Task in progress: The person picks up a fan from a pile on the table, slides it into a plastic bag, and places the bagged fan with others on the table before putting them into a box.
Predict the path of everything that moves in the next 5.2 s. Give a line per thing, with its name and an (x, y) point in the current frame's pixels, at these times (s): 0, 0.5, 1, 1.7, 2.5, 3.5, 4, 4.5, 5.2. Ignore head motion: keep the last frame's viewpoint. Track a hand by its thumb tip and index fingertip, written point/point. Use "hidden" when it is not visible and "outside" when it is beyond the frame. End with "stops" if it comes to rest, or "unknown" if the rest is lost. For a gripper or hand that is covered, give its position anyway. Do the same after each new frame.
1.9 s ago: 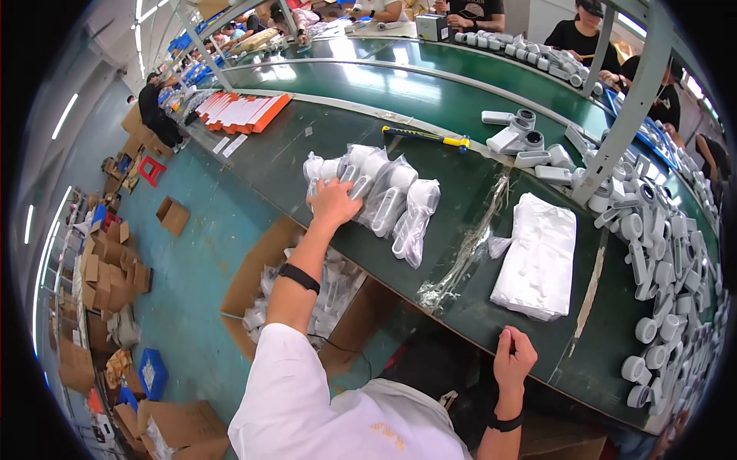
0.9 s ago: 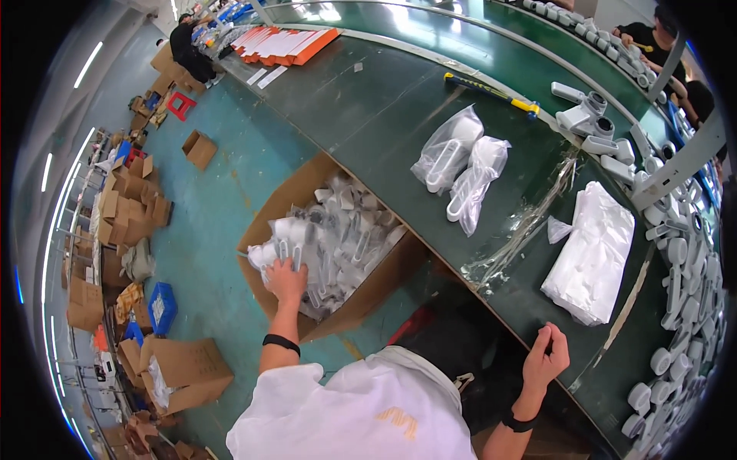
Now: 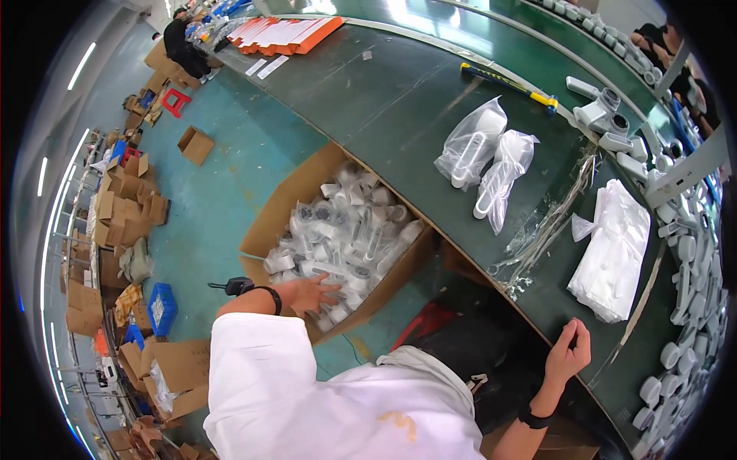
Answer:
pair of bagged white fans: (488, 159) (488, 159) (485, 149) (314, 275) (296, 297) (416, 181) (410, 176) stops
left hand: (307, 314)/(316, 313) (407, 181)/(401, 154) (479, 175)/(469, 155) (291, 285)/(301, 274) (286, 300)/(290, 292) (418, 204)/(421, 185) (410, 197)/(414, 179) stops

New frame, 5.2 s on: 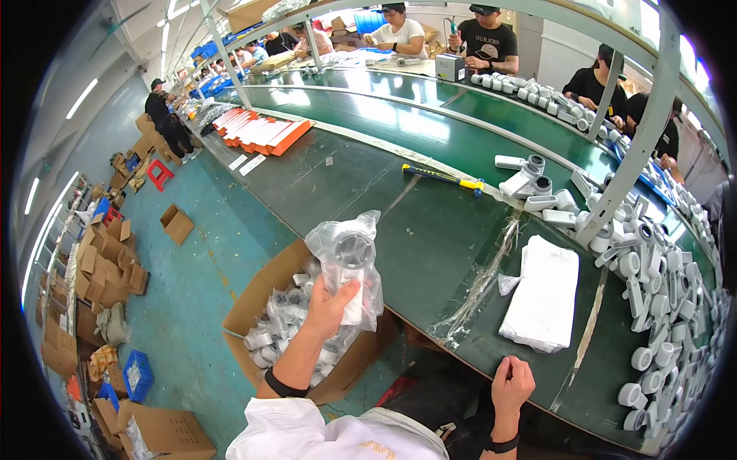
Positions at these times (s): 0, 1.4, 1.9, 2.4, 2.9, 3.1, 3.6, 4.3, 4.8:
pair of bagged white fans: (350, 266) (299, 358) hidden hidden hidden hidden hidden hidden hidden
white handheld fan: (636, 420) (636, 420) (636, 420) (632, 422) (624, 421) (616, 413) (606, 398) (562, 372) (554, 369)
left hand: (355, 281)/(356, 267) (284, 312)/(284, 303) (436, 296)/(436, 294) (428, 289)/(428, 289) (427, 290)/(427, 290) (430, 291)/(430, 291) (446, 305)/(448, 302) (530, 322)/(529, 319) (539, 296)/(539, 294)
right hand: (508, 359)/(509, 359) (512, 360)/(513, 360) (572, 372)/(574, 367) (638, 429)/(648, 418) (623, 433)/(636, 415) (613, 426)/(630, 408) (600, 413)/(617, 397) (558, 377)/(551, 369) (546, 379)/(549, 367)

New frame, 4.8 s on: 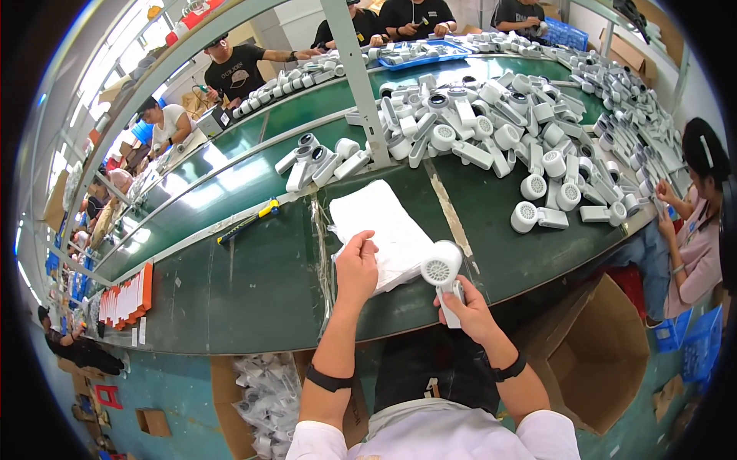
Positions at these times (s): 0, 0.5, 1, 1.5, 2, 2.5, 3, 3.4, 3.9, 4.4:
white handheld fan: (444, 279) (417, 305) (422, 305) (415, 285) (426, 254) (393, 259) (356, 272) (297, 266) (271, 270) (237, 296)
clear plastic bag: (386, 259) (400, 266) (409, 271) (404, 269) (427, 263) (393, 265) (361, 269) (306, 264) (279, 272) (234, 298)
left hand: (372, 243)/(374, 240) (389, 249)/(389, 248) (399, 266)/(404, 263) (392, 271)/(392, 262) (424, 316)/(428, 309) (390, 292)/(387, 271) (371, 297)/(371, 274) (331, 292)/(322, 272) (291, 298)/(281, 294) (252, 320)/(232, 315)
right hand: (446, 292)/(442, 279) (433, 324)/(434, 277) (438, 317)/(432, 271) (421, 298)/(424, 264) (425, 270)/(438, 247) (406, 272)/(411, 250) (410, 262)/(404, 252) (396, 287)/(396, 275) (368, 309)/(371, 308) (394, 309)/(397, 309)

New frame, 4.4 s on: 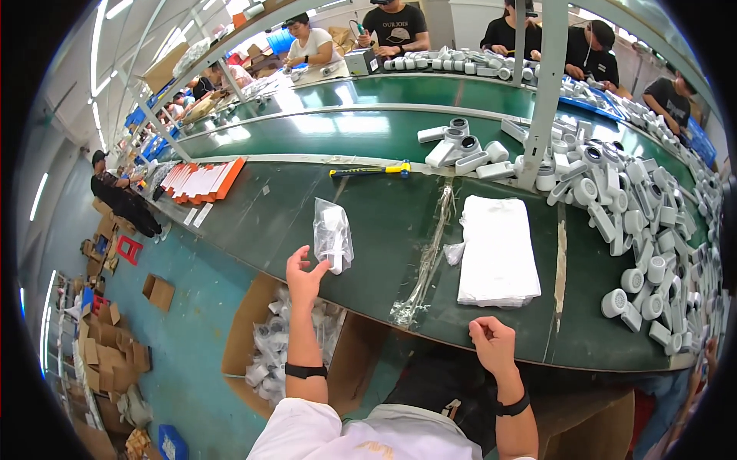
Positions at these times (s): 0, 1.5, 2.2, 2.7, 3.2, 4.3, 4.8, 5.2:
white handheld fan: (620, 307) (620, 307) (616, 306) (599, 315) (523, 326) (496, 319) (506, 307) (526, 294)
clear plastic bag: hidden hidden hidden hidden (502, 286) (507, 291) (513, 297) (527, 304)
left hand: (327, 261)/(309, 247) (301, 269)/(297, 263) (457, 295)/(459, 281) (489, 280)/(490, 275) (493, 283)/(493, 268) (491, 282)/(497, 292) (506, 316)/(510, 306) (496, 347)/(502, 333)
right hand: (471, 323)/(473, 324) (474, 325)/(475, 325) (620, 326)/(631, 307) (591, 332)/(595, 320) (516, 334)/(518, 325) (488, 340)/(492, 302) (500, 317)/(513, 299) (513, 303)/(520, 285)

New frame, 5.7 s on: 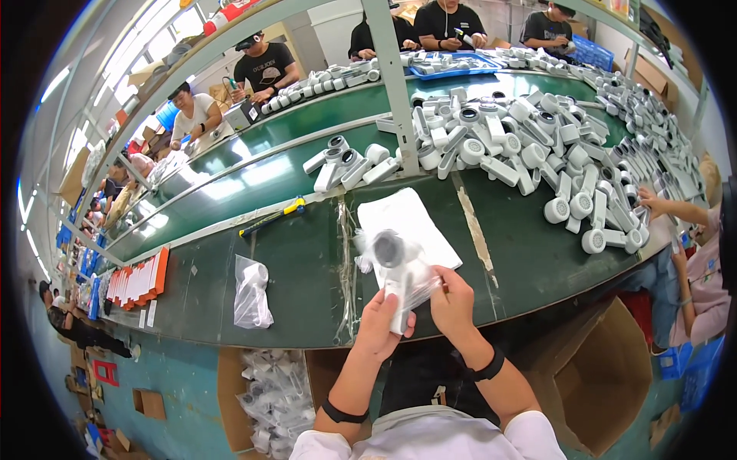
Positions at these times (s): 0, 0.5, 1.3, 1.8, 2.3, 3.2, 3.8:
white handheld fan: (393, 270) (284, 277) (277, 290) stops
white handheld fan: hidden hidden (531, 226) (531, 226) (554, 264) (471, 277) (469, 275)
clear plastic bag: (400, 271) (291, 280) (278, 293) stops
left hand: (393, 292)/(403, 285) (285, 302)/(278, 298) (273, 320)/(265, 310) (254, 335)/(245, 327) (391, 288)/(389, 277) (416, 281)/(417, 277) (407, 276)/(412, 274)
right hand: (435, 278)/(431, 271) (403, 331)/(401, 325) (409, 320)/(409, 321) (441, 318)/(441, 317) (570, 262)/(562, 249) (441, 295)/(461, 283) (441, 292)/(459, 277)

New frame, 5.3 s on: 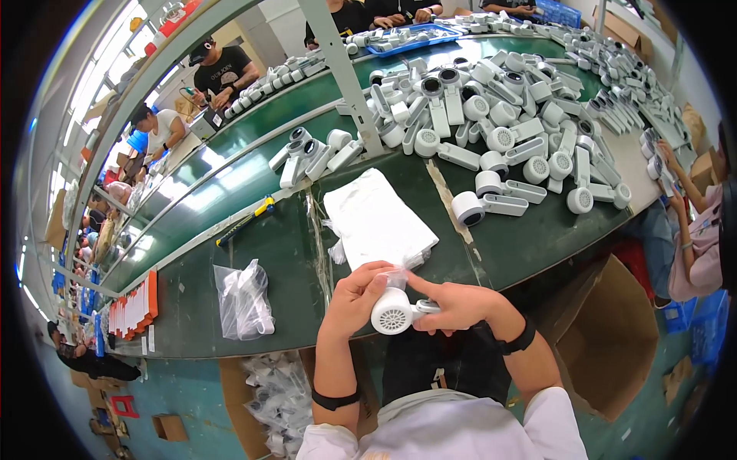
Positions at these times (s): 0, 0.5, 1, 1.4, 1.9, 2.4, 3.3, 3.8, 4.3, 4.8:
white handheld fan: (233, 299) (233, 299) (233, 299) (233, 299) (233, 299) (233, 299) (219, 300) (209, 309) stops
white handheld fan: (254, 297) (254, 297) (254, 297) (254, 297) (254, 297) (254, 297) (234, 293) (221, 304) stops
white handheld fan: (401, 312) (409, 272) (392, 264) (346, 257) (253, 289) (267, 291) (252, 288) (233, 297) stops
white handheld fan: (481, 207) (481, 207) (481, 207) (481, 207) (481, 207) (481, 207) (481, 207) (481, 207) (482, 209) (454, 245)
clear plastic bag: (229, 302) (229, 302) (229, 302) (229, 302) (229, 302) (229, 302) (217, 303) (206, 311) stops
clear plastic bag: (253, 300) (253, 300) (253, 300) (253, 300) (253, 300) (253, 300) (236, 296) (221, 307) stops
clear plastic bag: (395, 276) (409, 275) (395, 266) (356, 262) (259, 295) (270, 295) (255, 293) (235, 303) stops
left hand: (384, 277)/(394, 272) (419, 306)/(423, 294) (390, 296)/(389, 278) (360, 296)/(361, 278) (279, 321)/(261, 317) (286, 321)/(272, 317) (261, 310)/(244, 304) (297, 295)/(279, 279) (392, 270)/(387, 264) (388, 262)/(385, 257)
right hand: (419, 326)/(409, 273) (407, 289)/(419, 258) (400, 275)/(415, 242) (419, 287)/(414, 276) (404, 306)/(404, 293) (411, 302)/(410, 294) (410, 303)/(413, 297) (501, 224)/(501, 210) (499, 227)/(506, 214) (442, 280)/(440, 259)

